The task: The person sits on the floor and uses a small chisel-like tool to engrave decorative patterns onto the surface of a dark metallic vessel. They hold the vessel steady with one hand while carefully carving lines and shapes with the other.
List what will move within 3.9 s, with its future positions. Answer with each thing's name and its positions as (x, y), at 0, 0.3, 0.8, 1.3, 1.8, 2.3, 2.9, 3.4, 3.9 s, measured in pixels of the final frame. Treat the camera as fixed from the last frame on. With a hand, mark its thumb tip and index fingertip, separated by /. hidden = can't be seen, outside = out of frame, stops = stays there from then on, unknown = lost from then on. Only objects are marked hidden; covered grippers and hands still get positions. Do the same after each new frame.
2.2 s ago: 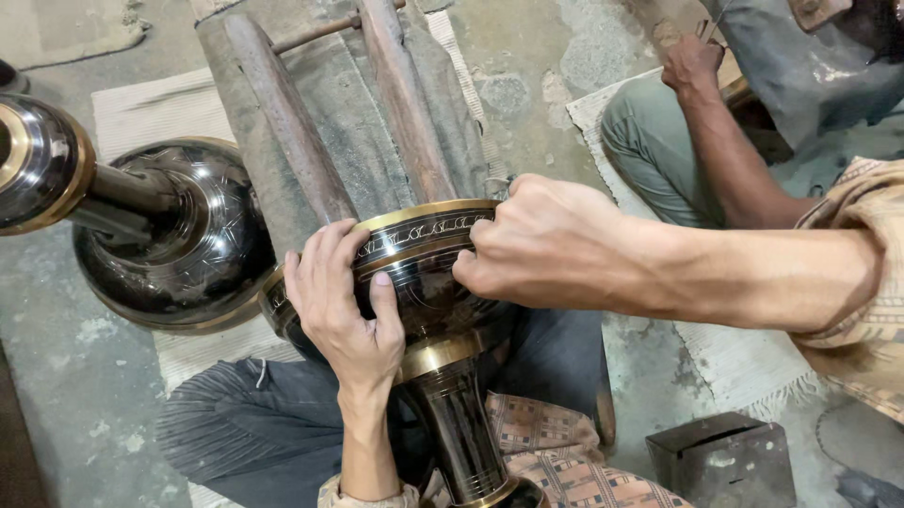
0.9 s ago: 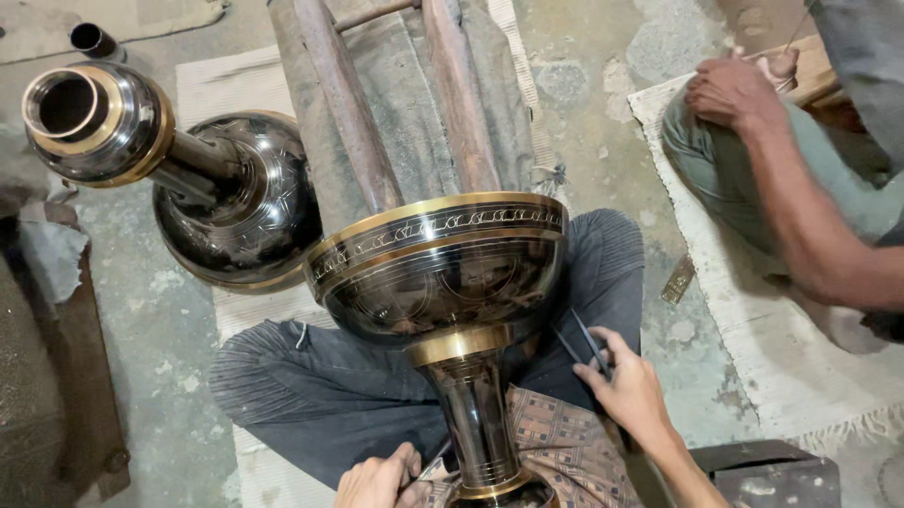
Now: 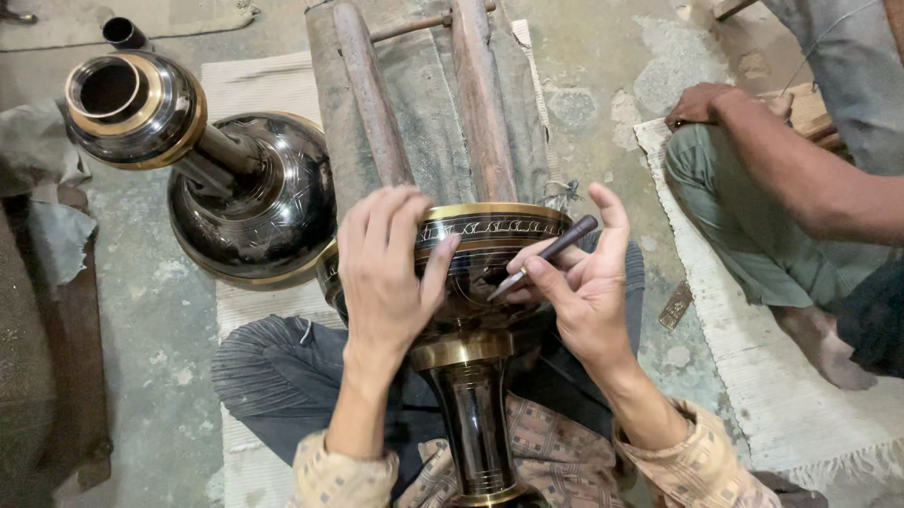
small engraving chisel with dark handle: (545, 255) (537, 234) (526, 213) (551, 250) (573, 285) (595, 317) (496, 224) stops
left hand: (449, 235)/(421, 206) (455, 203)/(415, 216) (450, 186)/(409, 205) (439, 192)/(403, 221) (395, 187)/(362, 202) (384, 187)/(354, 207) (382, 181)/(363, 209) stops
right hand: (537, 264)/(587, 198) (495, 261)/(512, 205) (477, 238)/(481, 195) (529, 390)/(524, 384) (506, 454)/(491, 443) (564, 346)/(561, 291) (456, 249)/(451, 207) (446, 246)/(448, 240) (455, 249)/(453, 245)

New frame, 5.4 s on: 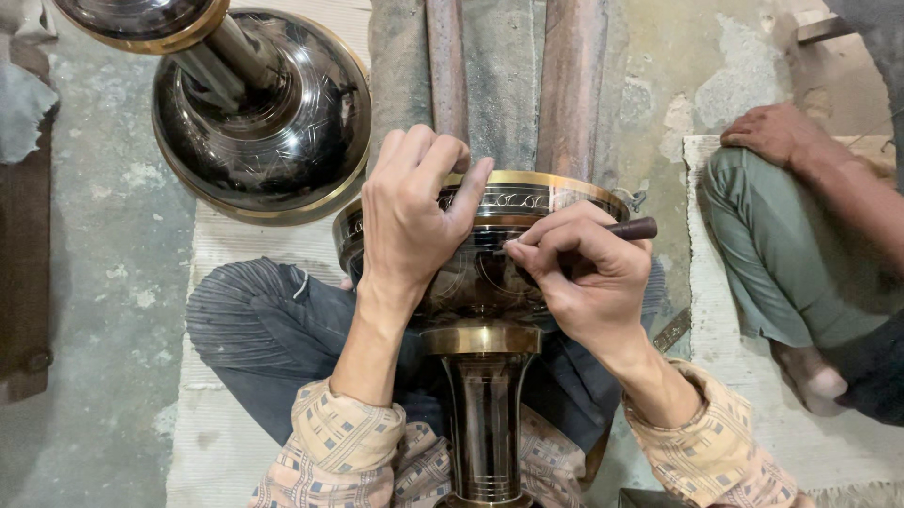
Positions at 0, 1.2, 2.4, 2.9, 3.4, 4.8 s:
black and brass vessel with patterned rim band: (477, 288) (481, 287) (487, 288) (488, 289) (510, 292) (512, 290)
small engraving chisel with dark handle: (579, 240) (584, 242) (596, 272) (597, 276) (634, 292) (629, 295)
left hand: (485, 161)/(460, 164) (489, 158)/(467, 162) (488, 159)/(466, 166) (487, 163)/(464, 170) (499, 170)/(480, 176) (498, 173)/(478, 177)
right hand: (513, 244)/(539, 259) (520, 259)/(563, 282) (536, 291)/(581, 310) (540, 294)/(584, 314) (587, 277)/(607, 289) (582, 274)/(592, 292)

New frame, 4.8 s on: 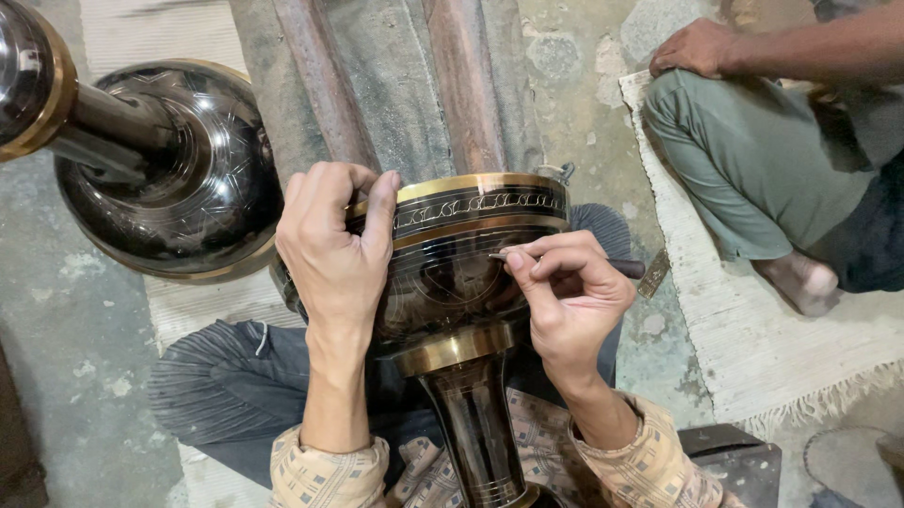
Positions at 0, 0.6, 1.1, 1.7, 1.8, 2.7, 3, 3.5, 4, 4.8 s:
black and brass vessel with patterned rim band: (444, 294) (444, 292) (443, 294) (441, 293) (440, 293) (433, 300) (430, 299) (415, 300) stops
small engraving chisel with dark handle: (568, 262) (569, 271) (563, 285) (556, 302) (555, 304) (549, 311) (526, 248) (510, 227) stops
right hand: (516, 253)/(529, 270) (515, 260)/(530, 279) (508, 271)/(527, 293) (502, 285)/(518, 309) (500, 286)/(515, 311) (491, 298)/(506, 321) (467, 261)/(483, 275) (446, 245)/(468, 260) (448, 251)/(468, 265) (451, 259)/(470, 273)

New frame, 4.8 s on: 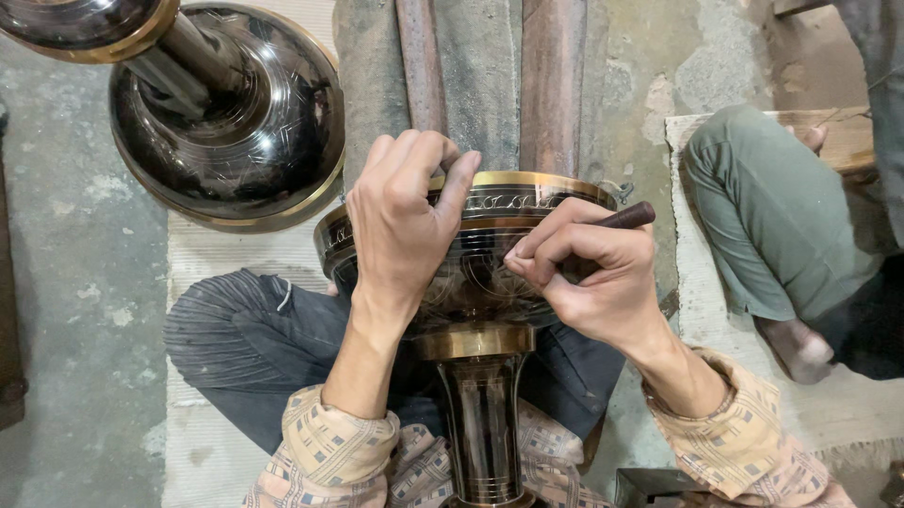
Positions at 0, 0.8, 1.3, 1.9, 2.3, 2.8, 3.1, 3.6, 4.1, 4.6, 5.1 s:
black and brass vessel with patterned rim band: (472, 288) (475, 288) (485, 290) (492, 291) (490, 290) (488, 290) (486, 290) (485, 290) (484, 290) (484, 291) (489, 300)
small engraving chisel with dark handle: (582, 234) (591, 258) (599, 263) (618, 280) (615, 290) (611, 294) (607, 301) (597, 314) (589, 321) (584, 327) (589, 348)
left hand: (473, 155)/(449, 163) (472, 157)/(448, 168) (476, 161)/(452, 169) (480, 164)/(456, 173) (480, 165)/(457, 173) (478, 166)/(455, 173) (479, 165)/(456, 172) (477, 164)/(454, 171) (477, 162)/(454, 170) (476, 162)/(456, 170) (455, 205)/(426, 197)
right hand: (517, 258)/(537, 275) (535, 282)/(550, 298) (547, 274)/(565, 291) (568, 261)/(580, 287) (563, 269)/(577, 296) (561, 271)/(574, 297) (556, 278)/(569, 305) (546, 289)/(559, 318) (538, 294)/(551, 328) (531, 298)/(545, 332) (566, 350)/(575, 350)

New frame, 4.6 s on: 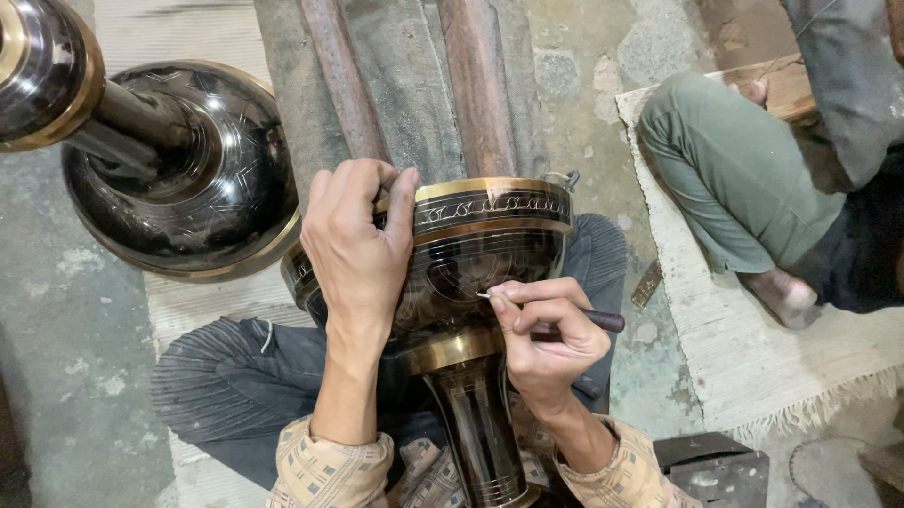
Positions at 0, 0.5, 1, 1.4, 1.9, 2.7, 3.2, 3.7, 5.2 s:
small engraving chisel with dark handle: (552, 309) (568, 327) hidden hidden hidden (517, 223) (517, 228) (512, 226) (525, 231)
left hand: (412, 173)/(393, 184) (400, 217)/(371, 215) (485, 437)/(449, 374) (461, 472)/(471, 405) (476, 465)/(474, 437) (419, 178)/(397, 179) stops
right hand: (497, 291)/(516, 321) (546, 334)/(555, 333) (519, 465)/(488, 448) (503, 485)/(510, 469) (534, 432)/(524, 395) (453, 245)/(457, 227) (453, 242)/(464, 249) (455, 246)/(469, 255) (480, 266)/(490, 279)

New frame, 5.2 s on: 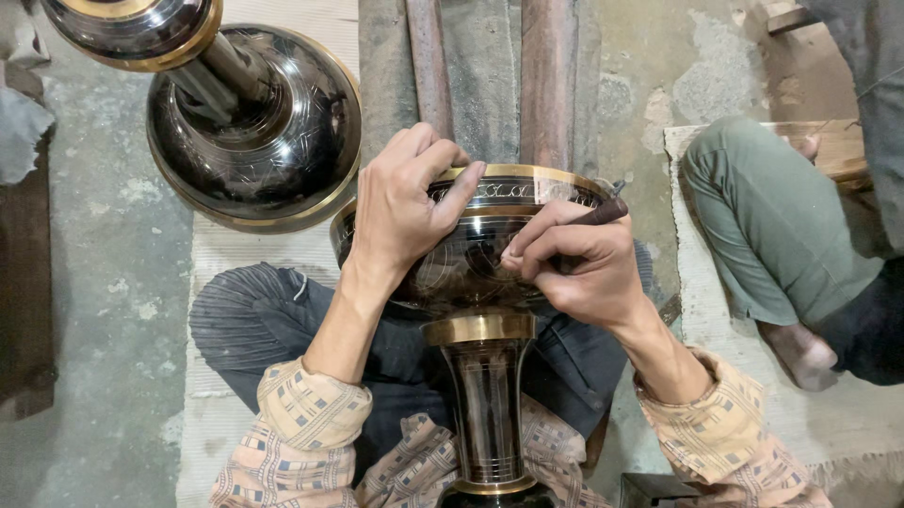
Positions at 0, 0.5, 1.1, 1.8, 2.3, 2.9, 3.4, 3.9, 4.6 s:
small engraving chisel with dark handle: (568, 233) (571, 241) (607, 249) (610, 260) (608, 264) (603, 279) (593, 294) (580, 307) (565, 236)
right hand: (519, 258)/(528, 271) (529, 263)/(529, 276) (557, 241)/(572, 254) (557, 247)/(571, 264) (555, 250)/(569, 267) (551, 262)/(563, 281) (541, 276)/(552, 295) (528, 286)/(538, 308) (503, 241)/(518, 249)

